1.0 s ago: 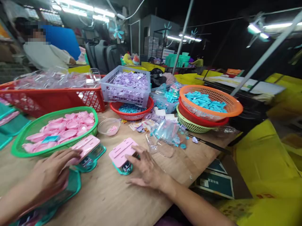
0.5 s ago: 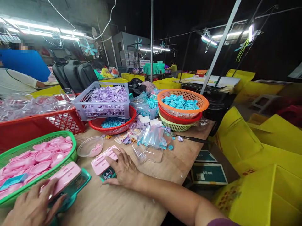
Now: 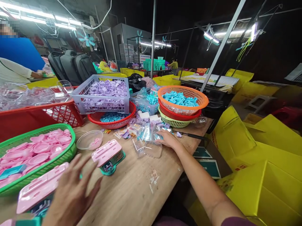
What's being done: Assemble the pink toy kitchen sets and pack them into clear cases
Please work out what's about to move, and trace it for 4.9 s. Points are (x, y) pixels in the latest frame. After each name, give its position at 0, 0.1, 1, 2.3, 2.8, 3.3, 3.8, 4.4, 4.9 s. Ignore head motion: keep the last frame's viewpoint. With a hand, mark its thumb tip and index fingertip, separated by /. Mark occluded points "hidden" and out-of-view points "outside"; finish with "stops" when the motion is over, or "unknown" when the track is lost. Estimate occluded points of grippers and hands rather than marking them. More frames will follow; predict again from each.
pink and teal toy kitchen box: (109, 158) (109, 155) (91, 154) (90, 157) (90, 157) (90, 157) (90, 157) (93, 157) (105, 166)
clear plastic bag: (150, 132) (151, 133) hidden (142, 88) (139, 102) (147, 94) (148, 99) stops
clear plastic case: (153, 150) (153, 150) (153, 150) (153, 150) (153, 150) (153, 150) (153, 150) (143, 151) (142, 150)
left hand: (98, 181)/(99, 161) (117, 167)/(123, 149) (101, 160)/(106, 146) (116, 155)/(121, 144) unknown

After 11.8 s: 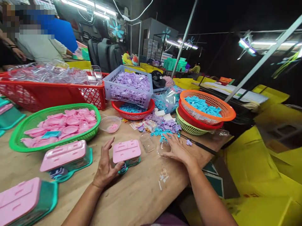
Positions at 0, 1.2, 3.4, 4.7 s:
left hand: (122, 161)/(112, 140) (131, 161)/(125, 146) (131, 160)/(124, 147) (124, 159)/(121, 143)
right hand: (160, 151)/(162, 133) (129, 153)/(123, 145) (129, 153)/(123, 145) (163, 125)/(162, 123)

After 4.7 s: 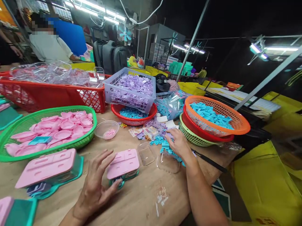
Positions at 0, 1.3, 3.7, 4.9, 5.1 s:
small blue plastic toy part: hidden hidden hidden (145, 217) (146, 209)
left hand: (117, 176)/(115, 157) (127, 119)/(125, 115) (119, 176)/(120, 156) outside/(112, 198) outside/(118, 204)
right hand: (166, 135)/(164, 132) (174, 134)/(170, 134) (190, 116)/(190, 111) (141, 205)/(134, 198) (148, 220)/(140, 210)

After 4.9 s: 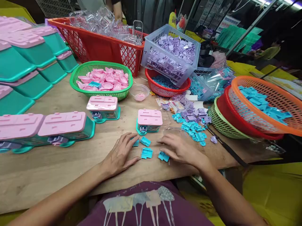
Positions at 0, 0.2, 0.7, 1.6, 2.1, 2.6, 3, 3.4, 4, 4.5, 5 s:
pink and teal toy kitchen box: (103, 108) (103, 108) (103, 108) (103, 108) (103, 108) (103, 108) (103, 108) (103, 110) (116, 117) (117, 118) (111, 122)
small blue plastic toy part: (164, 156) (163, 154) (148, 110) (147, 104) (145, 108) (141, 111) stops
small blue plastic toy part: (145, 142) (145, 142) (145, 142) (145, 142) (145, 142) (140, 144) (128, 131) (97, 97) (112, 106) (115, 107) (111, 107)
left hand: (139, 157)/(141, 137) (140, 155)/(146, 141) (149, 117)/(150, 109) (147, 107)/(144, 106) (147, 109)/(142, 110) (133, 137)/(136, 129) (129, 134)/(131, 128) (94, 92)/(93, 93) (111, 104)/(107, 106) (114, 106)/(108, 107) (114, 109)/(108, 106)
right hand: (163, 149)/(157, 143) (164, 161)/(158, 153) (151, 112)/(151, 112) (147, 108)/(143, 102) (146, 112)/(142, 103) (140, 150)/(141, 146) (129, 132)/(127, 131) (97, 92)/(96, 94) (113, 103)/(114, 103) (115, 104)/(115, 105) (114, 110)/(110, 108)

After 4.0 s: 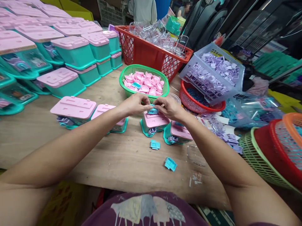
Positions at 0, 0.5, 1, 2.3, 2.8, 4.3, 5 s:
pink and teal toy kitchen box: (109, 117) (109, 117) (109, 117) (126, 138) (123, 138) (129, 137) (129, 137)
pink and teal toy kitchen box: (74, 112) (74, 112) (74, 112) (74, 112) (74, 112) (92, 117) (100, 127)
small blue plastic toy part: (155, 145) (155, 145) (155, 145) (124, 119) (123, 121) (126, 125) (126, 125)
small blue plastic toy part: (170, 164) (170, 164) (170, 164) (170, 164) (170, 164) (84, 100) (94, 112)
left hand: (154, 109)/(149, 109) (157, 112)/(149, 110) (155, 114)/(148, 109) (119, 123)/(119, 119) (116, 120)/(119, 123) (73, 111)/(74, 103) (79, 107)/(91, 112)
right hand: (155, 107)/(154, 108) (156, 109)/(154, 110) (157, 115)/(153, 112) (123, 124)/(118, 122) (122, 125)/(117, 124) (72, 94)/(75, 100) (84, 107)/(88, 109)

